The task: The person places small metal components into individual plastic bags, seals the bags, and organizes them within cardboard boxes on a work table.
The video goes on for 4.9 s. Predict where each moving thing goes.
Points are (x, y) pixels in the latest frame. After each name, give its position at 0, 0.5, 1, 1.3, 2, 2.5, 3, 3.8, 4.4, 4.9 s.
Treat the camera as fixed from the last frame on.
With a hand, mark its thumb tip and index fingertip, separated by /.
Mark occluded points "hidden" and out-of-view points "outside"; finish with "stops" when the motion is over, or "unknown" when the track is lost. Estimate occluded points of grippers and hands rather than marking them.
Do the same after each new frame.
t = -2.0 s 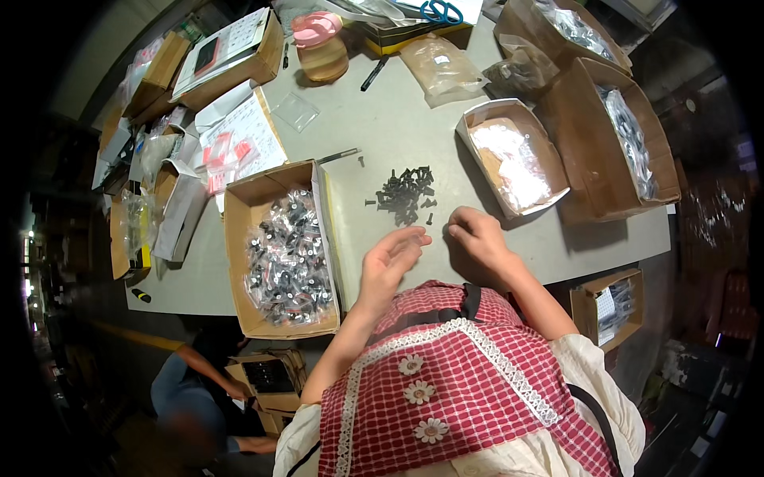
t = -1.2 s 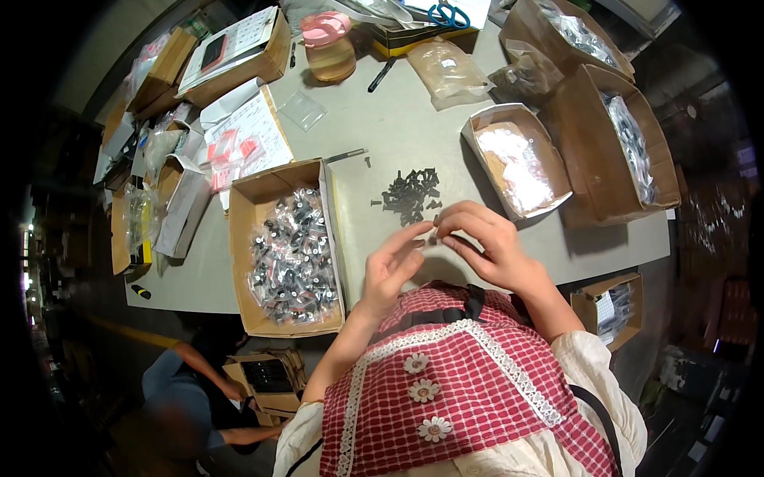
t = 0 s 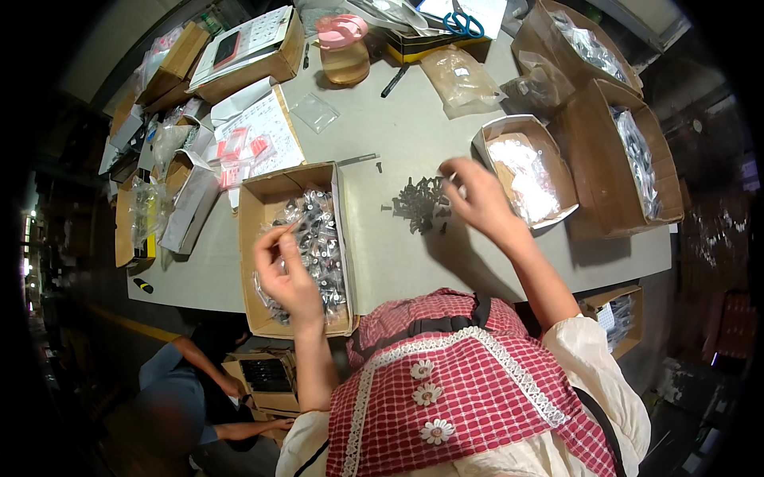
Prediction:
small clear plastic bag: hidden (523, 184) (475, 220) (462, 234) (420, 268) (409, 268) (415, 275) (427, 274) (426, 264) (429, 273)
left hand: (288, 238)/(289, 232) (353, 230)/(358, 222) (444, 237)/(439, 201) (448, 251)/(447, 239) (420, 253)/(413, 255) (405, 258)/(410, 248) (410, 261)/(403, 269) (414, 256)/(418, 254) (417, 261)/(416, 236) (419, 258)/(416, 250)
right hand: (448, 184)/(447, 171) (525, 175)/(523, 178) (490, 223)/(477, 207) (480, 216)/(472, 209) (458, 218)/(448, 207) (465, 225)/(468, 221) (442, 234)/(447, 231) (450, 240)/(451, 232) (434, 263)/(431, 250) (432, 270)/(437, 266)

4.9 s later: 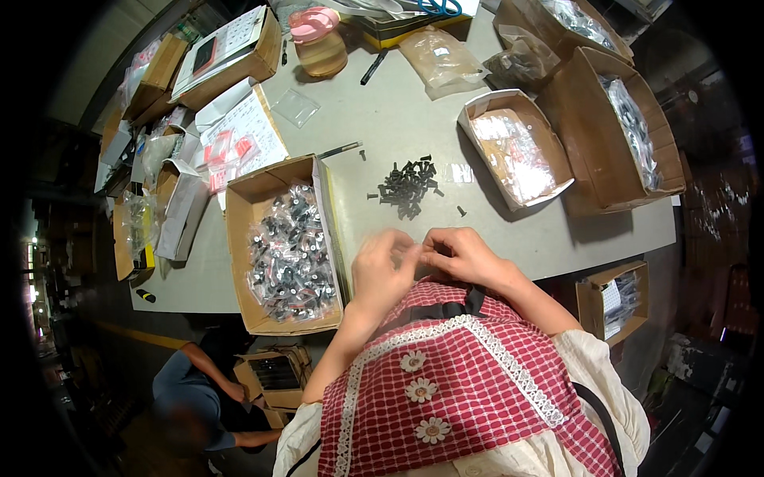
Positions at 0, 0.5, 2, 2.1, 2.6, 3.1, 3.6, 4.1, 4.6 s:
small clear plastic bag: (420, 259) (424, 258) (409, 246) (407, 246) (402, 247) (419, 247) (416, 252) (424, 240) (423, 236)
left hand: (408, 244)/(405, 237) (413, 251)/(408, 256) (421, 249)/(410, 231) (421, 248)/(409, 230) (422, 248)/(409, 229) (434, 258)/(418, 229) (426, 261)/(427, 234) (421, 250)/(433, 232) (419, 251)/(430, 234)
right hand: (423, 256)/(429, 252) (434, 242)/(440, 239) (435, 210)/(442, 193) (442, 194)/(453, 181) (450, 216)/(453, 205) (437, 248)/(422, 226) (432, 258)/(418, 243) (429, 232)/(426, 224) (432, 235)/(435, 227)

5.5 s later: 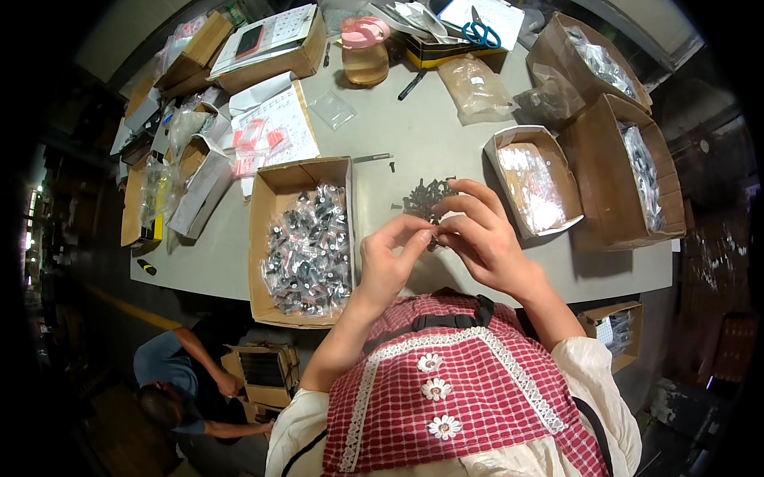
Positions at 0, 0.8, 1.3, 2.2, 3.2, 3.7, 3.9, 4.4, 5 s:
small clear plastic bag: (434, 240) (419, 266) (385, 244) hidden hidden hidden hidden hidden hidden
small clear plastic bag: (480, 194) (480, 194) (480, 194) (457, 239) (447, 254) (445, 258) (444, 261) (445, 256) (445, 244)
left hand: (424, 234)/(427, 229) (409, 257)/(407, 255) (377, 232)/(378, 232) (435, 249)/(427, 216) (440, 255)/(439, 237) (437, 245)/(433, 237) (447, 259)/(438, 263) (437, 264)/(434, 254) (441, 255)/(443, 233)
right hand: (444, 239)/(447, 229) (426, 264)/(428, 256) (429, 232)/(427, 234) (452, 244)/(454, 231) (453, 250)/(451, 247) (447, 263)/(461, 264) (445, 269)/(455, 272) (451, 255)/(455, 243) (443, 244)/(448, 226)

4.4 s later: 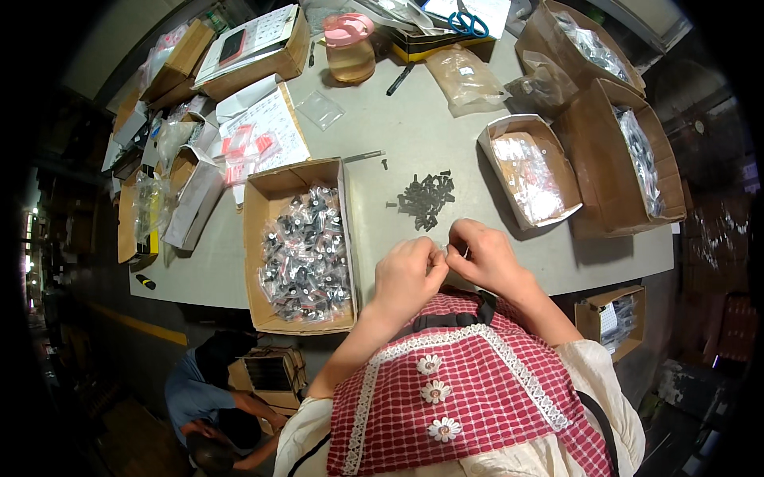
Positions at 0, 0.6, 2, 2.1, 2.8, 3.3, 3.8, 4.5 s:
small clear plastic bag: (445, 253) (443, 240) (426, 252) (425, 254) (423, 254) (438, 259) stops
left hand: (438, 261)/(434, 250) (440, 251)/(442, 229) (448, 248)/(440, 240) (447, 250)/(438, 240) (441, 250)/(429, 230) (443, 264)/(445, 234) (450, 253)/(441, 228) (443, 263)/(442, 223)
right hand: (451, 251)/(454, 238) (442, 240)/(446, 221) (475, 229)/(475, 221) (473, 229)/(476, 223) (479, 233)/(475, 235) (456, 259)/(439, 234) (489, 209)/(489, 205) (441, 264)/(440, 250)

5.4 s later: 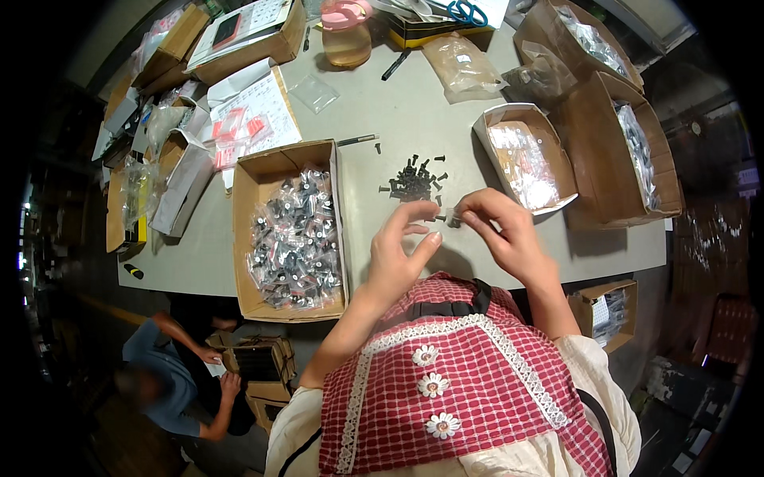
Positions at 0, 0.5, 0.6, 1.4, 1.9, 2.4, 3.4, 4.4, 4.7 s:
small clear plastic bag: (452, 221) (434, 235) (433, 237) (431, 236) (284, 219) hidden hidden hidden hidden
small clear plastic bag: hidden hidden hidden hidden hidden (497, 175) (444, 240) (444, 251) (443, 250)
left hand: (434, 236)/(430, 205) (428, 227)/(425, 226) (428, 229)/(425, 226) (426, 233)/(421, 234) (293, 203)/(295, 198) (409, 212)/(397, 187) (434, 234)/(436, 213) (444, 243)/(443, 245) (442, 246)/(437, 245)
right hand: (466, 218)/(465, 210) (442, 233)/(441, 220) (439, 238)/(440, 224) (438, 240)/(443, 232) (500, 166)/(503, 166) (509, 173)/(506, 174) (449, 246)/(451, 246) (443, 255)/(462, 260) (446, 251)/(456, 260)

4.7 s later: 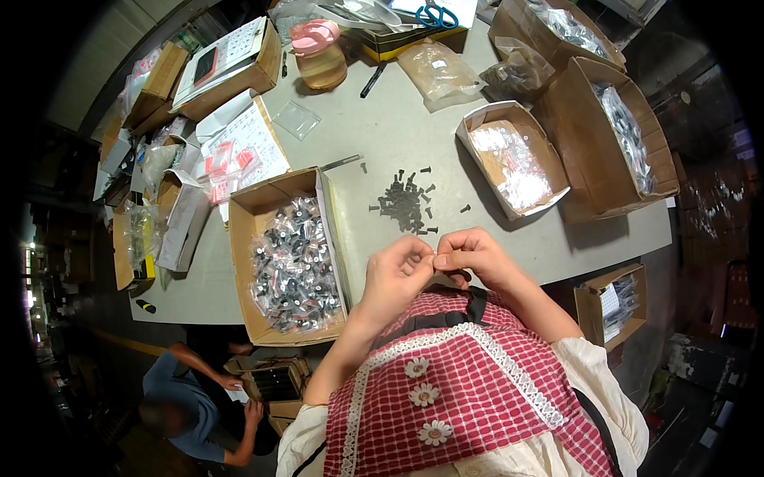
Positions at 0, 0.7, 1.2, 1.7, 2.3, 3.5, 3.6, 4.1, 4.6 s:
small clear plastic bag: (434, 262) (432, 254) (408, 251) (404, 248) (417, 245) (428, 273) (437, 267) (424, 232) (416, 254)
left hand: (433, 259)/(429, 259) (435, 263)/(434, 237) (423, 250)/(416, 231) (418, 248)/(409, 228) (428, 253)/(419, 229) (426, 264)/(419, 220) (419, 258)/(412, 215) (418, 239)/(414, 221) (409, 242)/(409, 240)
right hand: (436, 263)/(448, 271) (436, 249)/(440, 253) (459, 218)/(460, 222) (441, 226)/(442, 217) (443, 241)/(430, 228) (440, 255)/(438, 245) (454, 250)/(455, 239) (443, 228)/(436, 220) (421, 247)/(421, 234)

